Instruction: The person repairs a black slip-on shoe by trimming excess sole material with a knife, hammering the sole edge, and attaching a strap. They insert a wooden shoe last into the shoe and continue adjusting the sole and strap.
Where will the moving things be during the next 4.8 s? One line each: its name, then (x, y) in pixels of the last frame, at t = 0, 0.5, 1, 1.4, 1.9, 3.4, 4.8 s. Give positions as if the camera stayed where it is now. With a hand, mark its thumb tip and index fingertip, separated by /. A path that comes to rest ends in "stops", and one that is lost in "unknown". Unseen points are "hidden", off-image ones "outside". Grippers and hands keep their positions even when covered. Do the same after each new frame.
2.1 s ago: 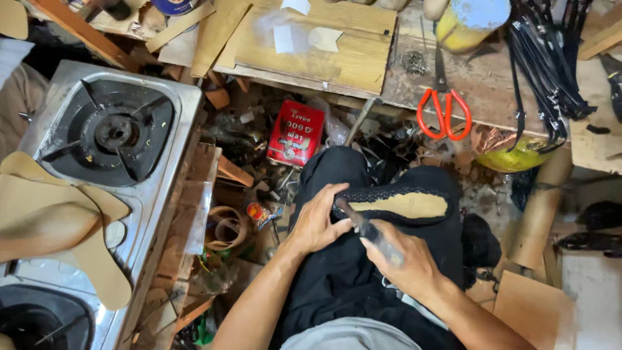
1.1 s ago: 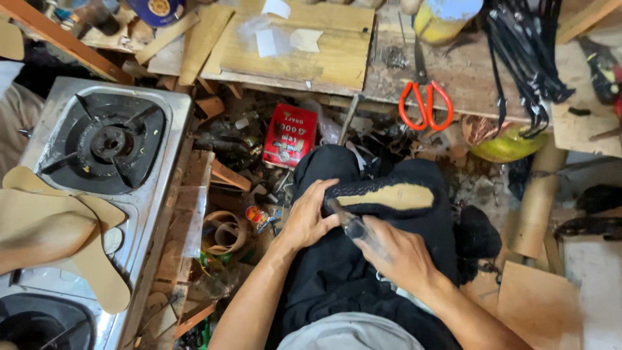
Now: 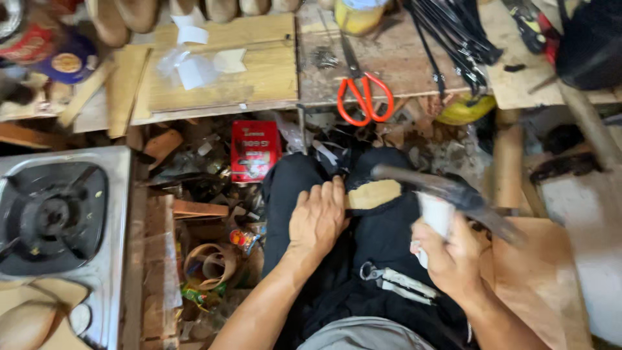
black slip-on shoe on a wooden last: (362, 196) (363, 196) (362, 192) (363, 194) (346, 200) (342, 233) (373, 239)
hammer with white-wrapped handle: (437, 216) (480, 222) (428, 201) (440, 199) (437, 227) (442, 226) (397, 73)
left hand: (347, 220)/(337, 176) (345, 220)/(338, 176) (348, 218)/(338, 173) (349, 218)/(339, 174) (326, 229)/(303, 191) (307, 260)/(273, 213) (350, 273)/(346, 249)
right hand: (419, 223)/(420, 215) (455, 215)/(463, 200) (419, 214)/(421, 214) (425, 210)/(424, 208) (427, 237)/(428, 225) (427, 237)/(427, 226) (405, 96)/(412, 62)

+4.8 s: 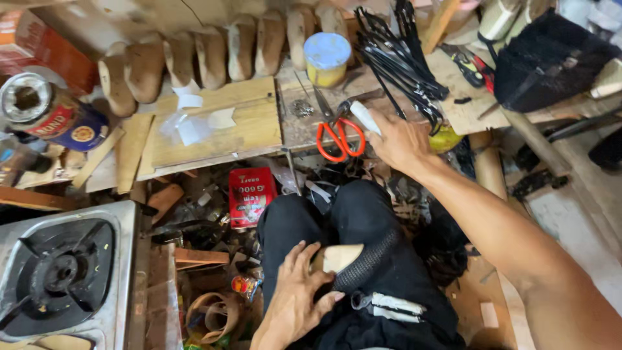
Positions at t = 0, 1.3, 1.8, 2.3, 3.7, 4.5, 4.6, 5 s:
black slip-on shoe on a wooden last: (355, 261) (401, 232) (401, 232) (402, 241) (404, 252) stops
thin black strap with buckle: hidden hidden hidden (417, 21) hidden (356, 241) (366, 247) (388, 261)
left hand: (338, 297)/(331, 272) (388, 241)/(386, 228) (390, 248)/(386, 234) (394, 257)/(388, 241) (367, 243)/(352, 211) (350, 230)/(372, 235) (356, 234)/(374, 242) (372, 249)/(382, 260)
right hand: (369, 134)/(370, 107) (414, 44)/(417, 43) (407, 42)/(412, 37) (411, 48)/(411, 45) (398, 127)/(403, 130) (411, 262)/(399, 259) (421, 262)/(407, 265) (438, 287)/(427, 285)

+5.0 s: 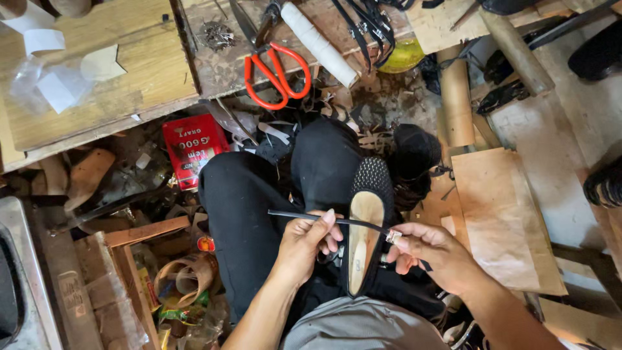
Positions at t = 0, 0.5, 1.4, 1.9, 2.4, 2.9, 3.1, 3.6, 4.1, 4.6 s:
black slip-on shoe on a wooden last: (367, 226) (367, 226) (358, 243) (331, 250) (318, 251) (310, 257) (306, 256) (306, 256) (305, 272) (310, 248)
thin black strap with buckle: (348, 222) (355, 229) (342, 245) (316, 257) (300, 266) (299, 291) (297, 290) (294, 295) (284, 313) (299, 276)
left hand: (327, 214)/(341, 223) (336, 226)/(343, 232) (325, 239)/(329, 243) (300, 247)/(313, 242) (298, 246)/(319, 236) (278, 236)/(304, 239) (272, 240)/(305, 244) (272, 243)/(305, 244) (286, 254)/(316, 259) (283, 251)/(288, 247)
right hand: (402, 241)/(390, 238) (394, 246)/(387, 250) (372, 264)/(374, 267) (358, 273)/(362, 271) (350, 281)/(350, 260) (339, 283)/(340, 269) (338, 284)/(337, 272) (335, 287)/(337, 276) (335, 309)/(341, 288) (353, 257)/(349, 234)

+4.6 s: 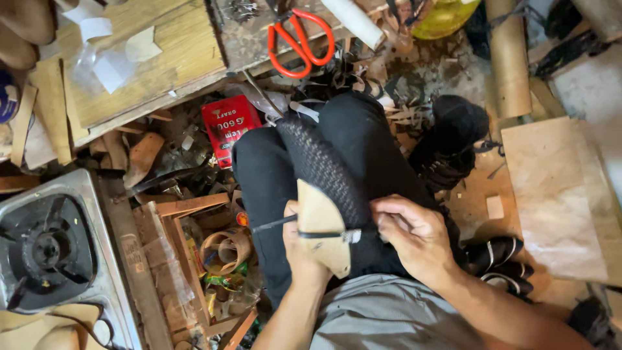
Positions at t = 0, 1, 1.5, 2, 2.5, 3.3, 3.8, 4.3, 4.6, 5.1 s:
black slip-on shoe on a wooden last: (326, 192) (402, 174) (399, 183) (418, 194) (305, 192) (281, 203) (279, 204) stops
thin black strap with buckle: (324, 234) (387, 206) (387, 218) (341, 239) (282, 206) hidden hidden hidden hidden hidden
left hand: (308, 210)/(312, 206) (362, 211)/(360, 215) (363, 217)/(359, 215) (359, 256)/(351, 206) (294, 220)/(276, 183) (299, 221)/(280, 179) (293, 225)/(276, 182) (292, 215)/(274, 186) (291, 218)/(273, 185) (290, 216)/(268, 178)
right hand: (378, 219)/(374, 198) (426, 202)/(396, 175) (425, 218)/(386, 184) (391, 230)/(384, 172) (310, 219)/(306, 208) (287, 206)/(283, 200) (290, 206)/(284, 201) (289, 204)/(276, 197) (287, 211)/(280, 204) (281, 202)/(276, 197)

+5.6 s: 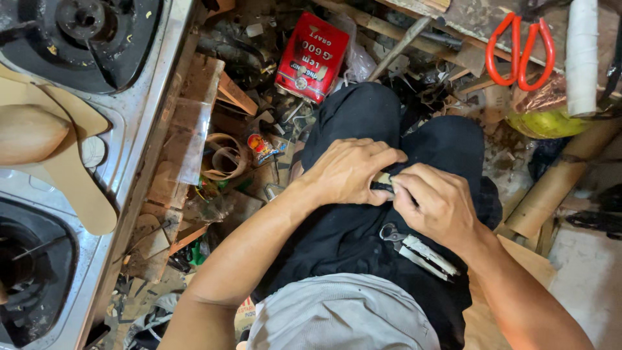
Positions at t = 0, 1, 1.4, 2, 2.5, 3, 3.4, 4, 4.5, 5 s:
black slip-on shoe on a wooden last: (387, 182) (386, 181) (387, 181) (392, 173) (428, 163) (430, 162) (430, 166) (433, 168) (416, 166) (416, 166)
hammer with white-wrapped handle: (582, 51) (582, 51) (582, 51) (582, 51) (588, 28) (528, 275) (504, 278) (444, 212) (459, 216) (457, 210)
left hand: (387, 196)/(401, 159) (389, 198)/(393, 168) (395, 198)/(394, 167) (401, 194)/(403, 161) (410, 175)/(410, 138) (413, 172)/(413, 134) (414, 179)/(414, 141) (411, 183)/(420, 128) (363, 18)/(358, 4) outside
right hand: (400, 186)/(399, 182) (399, 187)/(397, 180) (399, 183)/(398, 177) (402, 179)/(412, 167) (586, 50)/(618, 24) (466, 250)/(473, 235) (458, 247)/(462, 230) (437, 228)/(455, 210) (445, 227)/(475, 204) (443, 220)/(473, 196)

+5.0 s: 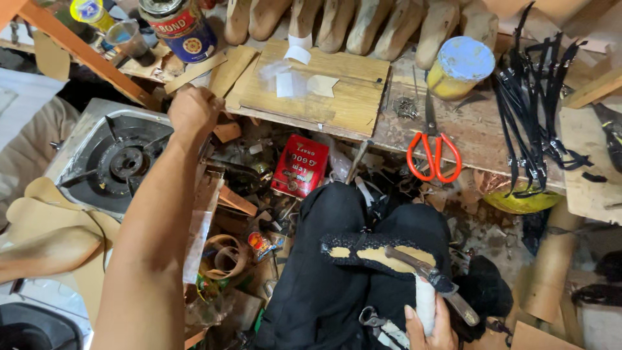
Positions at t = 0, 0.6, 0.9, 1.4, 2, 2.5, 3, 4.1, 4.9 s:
hammer with white-wrapped handle: (426, 299) (420, 299) (429, 298) (429, 291) (440, 297) (477, 292) (476, 304) (441, 245) outside
tan cardboard strip: (224, 78) (284, 116) (355, 258) (378, 314) (384, 315) (398, 288) (393, 299) (380, 257) (384, 253)
tan cardboard strip: (229, 71) (279, 117) (350, 252) (360, 309) (362, 315) (288, 167) (209, 97) stops
left hand: (226, 96)/(216, 94) (248, 108)/(248, 124) (325, 225)/(311, 232) (336, 269)/(333, 278) (336, 315)/(334, 289) (268, 181)/(265, 169) (288, 234)/(292, 187) (346, 249)/(338, 230) (348, 240)/(339, 228)
right hand: (410, 312)/(432, 284) (401, 307)/(427, 284) (406, 314)/(417, 303) (402, 315)/(413, 287) (415, 322)/(425, 294) (445, 310)/(461, 292) (445, 318)/(465, 298) (419, 260)/(434, 244) outside/(439, 332)

